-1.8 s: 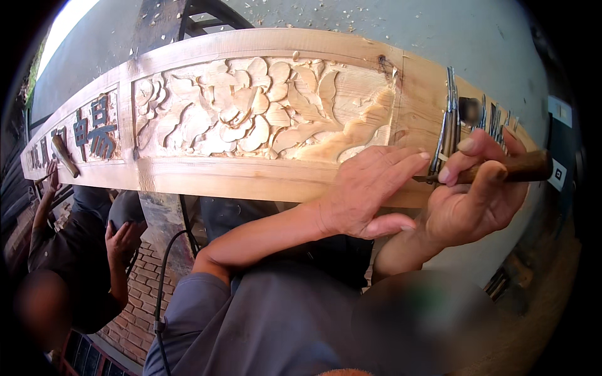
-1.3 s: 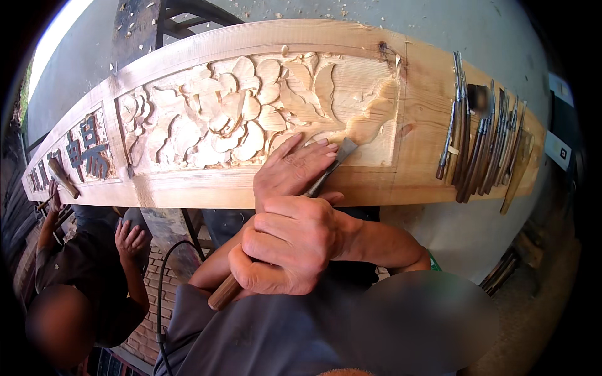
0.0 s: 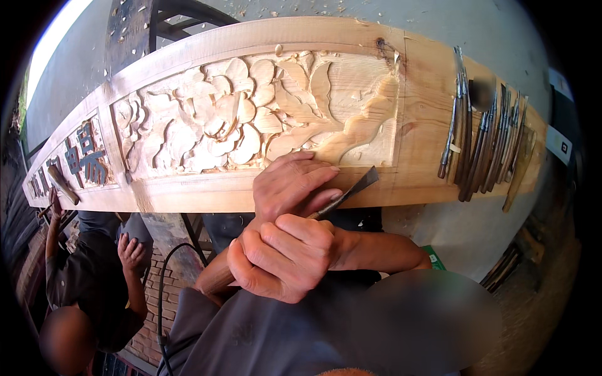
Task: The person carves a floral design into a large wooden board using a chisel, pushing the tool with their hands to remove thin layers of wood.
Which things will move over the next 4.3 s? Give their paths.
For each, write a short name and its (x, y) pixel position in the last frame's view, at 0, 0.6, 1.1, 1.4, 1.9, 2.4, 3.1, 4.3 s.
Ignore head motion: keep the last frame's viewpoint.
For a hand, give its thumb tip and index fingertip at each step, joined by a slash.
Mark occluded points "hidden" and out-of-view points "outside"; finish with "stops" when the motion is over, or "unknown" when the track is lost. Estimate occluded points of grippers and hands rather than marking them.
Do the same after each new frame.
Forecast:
flat chisel with dark wooden handle: (303, 226) (484, 149) (441, 72) (429, 53) (433, 49) (427, 52) (419, 53) (413, 54)
left hand: (336, 188)/(331, 168) (334, 171)/(335, 164) (397, 54)/(398, 47) (403, 52)/(401, 46) (429, 69)/(421, 50) (429, 67)/(424, 48) (420, 72)/(409, 57) (420, 75)/(405, 57)
right hand: (246, 253)/(243, 247) (537, 115)/(519, 96) (491, 25)/(472, 13) (482, 12)/(459, 3) (484, 8)/(463, 4) (485, 11)/(464, 7) (477, 5)/(455, 1) unknown

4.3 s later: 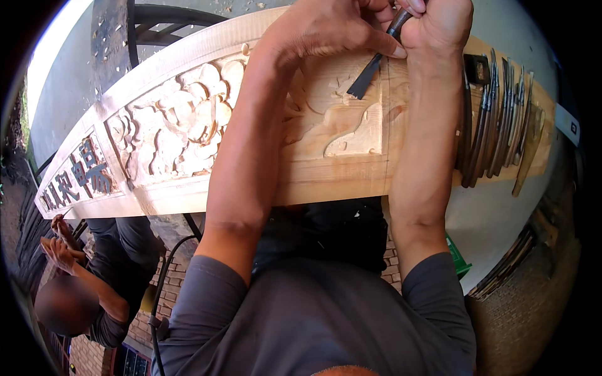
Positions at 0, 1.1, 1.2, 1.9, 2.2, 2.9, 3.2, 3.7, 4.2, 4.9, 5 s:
flat chisel with dark wooden handle: (393, 32) (389, 48) (394, 47) (387, 43) (396, 41) (383, 49) (390, 46) (409, 50) (432, 42) (268, 193) (268, 197)
left hand: (404, 55)/(385, 37) (379, 73)/(363, 56) (382, 72)/(367, 56) (378, 62)/(363, 47) (394, 67)/(384, 50) (379, 70)/(369, 56) (386, 65)/(373, 54) (397, 33)/(383, 40) (361, 17)/(361, 17) (166, 263)/(222, 199) (190, 265)/(230, 199)

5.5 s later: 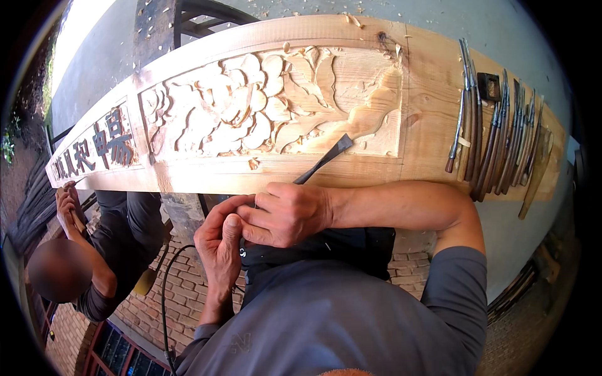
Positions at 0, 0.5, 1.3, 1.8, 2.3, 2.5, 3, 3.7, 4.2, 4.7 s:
flat chisel with dark wooden handle: (287, 192) (295, 188) (302, 177) (300, 180) (308, 176) (311, 172) (312, 176) (321, 163) (328, 147) (324, 186)
left hand: (231, 213)/(242, 197) (247, 221)/(247, 201) (250, 215)/(247, 188) (250, 216)/(247, 192) (260, 214)/(255, 189) (263, 203)/(259, 180) (267, 220)/(258, 190) (269, 202)/(265, 177) (276, 198)/(275, 160) (258, 252)/(286, 189)
right hand: (253, 225)/(253, 217) (254, 228)/(269, 212) (250, 220)/(273, 204) (254, 221)/(274, 206) (262, 221)/(279, 204) (264, 212)/(282, 195) (262, 222)/(287, 207) (263, 213)/(291, 196) (268, 193)/(300, 179) (278, 242)/(308, 220)

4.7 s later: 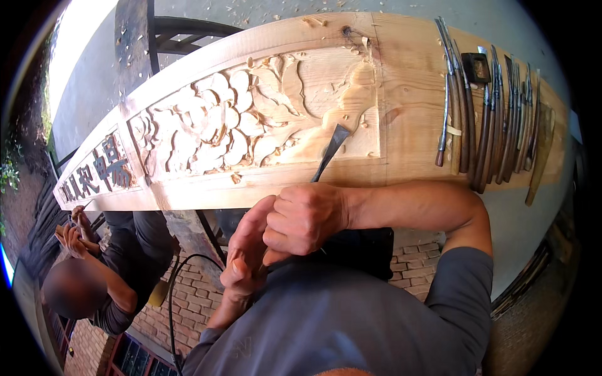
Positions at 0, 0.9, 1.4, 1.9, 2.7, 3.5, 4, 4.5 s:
flat chisel with dark wooden handle: (307, 196) (315, 190) (314, 184) (316, 171) (318, 159) (324, 157) (325, 148) (328, 160)
left hand: (240, 267)/(272, 200) (239, 279)/(274, 198) (238, 266)/(276, 191) (235, 245)/(278, 175) (238, 223)/(282, 155) (272, 240)/(289, 159) (285, 235)/(289, 148) (283, 254)/(286, 162)
right hand: (267, 253)/(293, 230) (270, 253)/(294, 227) (268, 246)/(291, 220) (267, 231)/(296, 207) (264, 213)/(296, 192) (270, 215)/(300, 193) (272, 205)/(304, 187) (272, 218)/(304, 197)

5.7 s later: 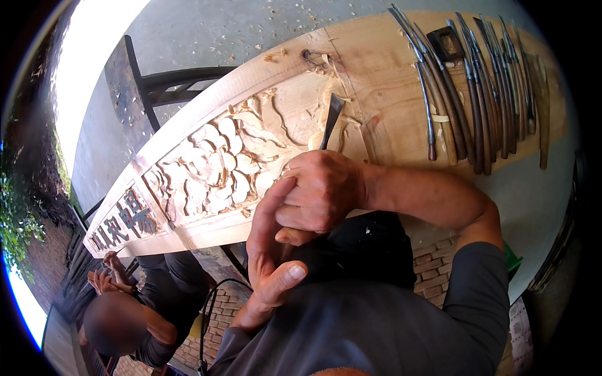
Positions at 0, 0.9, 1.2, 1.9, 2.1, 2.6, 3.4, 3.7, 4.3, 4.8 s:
flat chisel with dark wooden handle: (314, 171) (313, 195) (316, 192) (509, 212) (556, 93) (483, 17) (364, 134) (352, 128) (341, 144) (337, 153)
left hand: (306, 270)/(285, 181) (213, 236)/(243, 207) (273, 208)/(273, 206) (318, 237)/(317, 236) (334, 241)/(330, 236) (333, 232)/(326, 225) outside unknown
right hand: (279, 234)/(305, 212) (280, 264)/(307, 232) (291, 263)/(309, 226) (523, 217)/(507, 164) unknown

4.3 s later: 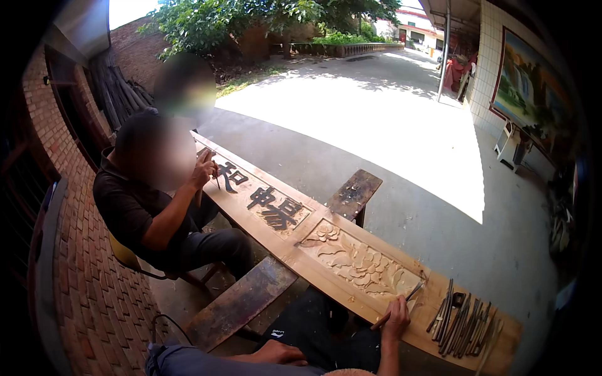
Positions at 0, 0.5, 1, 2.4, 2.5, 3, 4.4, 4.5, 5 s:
flat chisel with dark wooden handle: (399, 305) (396, 305) (371, 328) (337, 329) (338, 332) (347, 333) (469, 302) (462, 308) (449, 321)
left hand: (303, 363)/(303, 360) (335, 346)/(331, 344) (341, 341)/(334, 341) (334, 306)/(338, 322) (338, 311)/(341, 327) (338, 316)/(336, 333) (337, 328)/(330, 329) stops
right hand: (393, 303)/(394, 303) (391, 302)/(390, 303) (364, 325)/(366, 322) (351, 348)/(361, 335) (335, 348)/(352, 332) (342, 346)/(351, 330) (460, 296)/(460, 296) (456, 302)/(459, 301) (441, 318)/(448, 315)

